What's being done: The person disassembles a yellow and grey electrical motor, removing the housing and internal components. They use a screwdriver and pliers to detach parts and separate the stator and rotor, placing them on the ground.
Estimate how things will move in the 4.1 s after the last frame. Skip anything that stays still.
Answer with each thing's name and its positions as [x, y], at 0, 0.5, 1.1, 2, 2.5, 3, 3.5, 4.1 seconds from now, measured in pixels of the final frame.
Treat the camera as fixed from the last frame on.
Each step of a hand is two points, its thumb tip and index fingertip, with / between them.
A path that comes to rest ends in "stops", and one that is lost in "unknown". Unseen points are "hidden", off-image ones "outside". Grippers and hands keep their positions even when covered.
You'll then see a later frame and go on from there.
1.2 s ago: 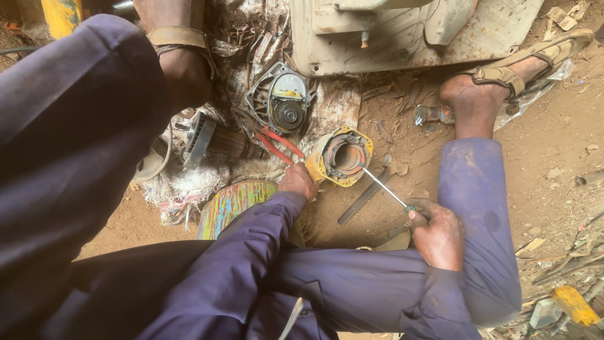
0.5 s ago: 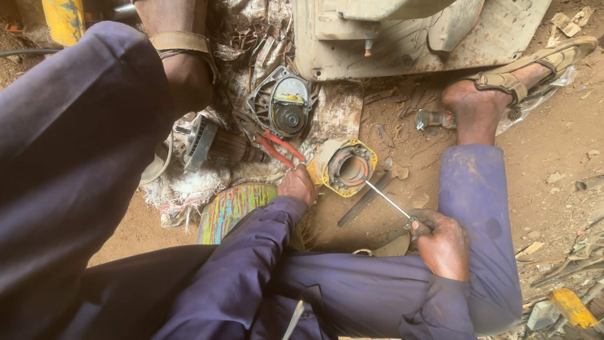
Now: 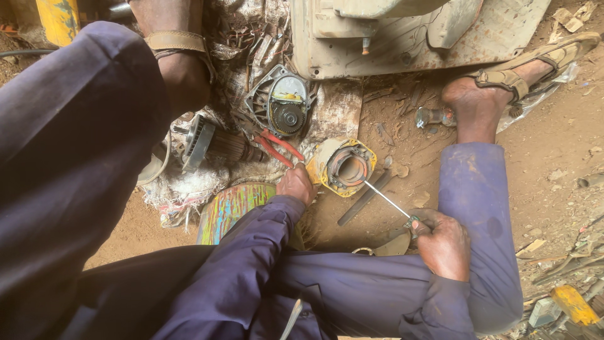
yellow motor housing with stator: [344, 167] [342, 167] [317, 154] [318, 154] [338, 137] [332, 134] [335, 122] [431, 138]
green-handled screwdriver: [398, 208] [398, 208] [386, 203] [390, 203] [408, 200] [448, 217] [451, 215] [527, 159]
left hand: [310, 182]/[302, 177] [310, 182]/[302, 176] [301, 176]/[299, 171] [298, 179]/[296, 176] [311, 172]/[295, 155] [309, 157]/[305, 160] [300, 141]/[298, 129] [347, 184]/[359, 131]
right hand: [413, 221]/[413, 211] [412, 221]/[412, 209] [403, 219]/[402, 207] [404, 217]/[405, 206] [421, 219]/[424, 206] [453, 237]/[462, 224] [456, 237]/[466, 222] [513, 184]/[521, 169]

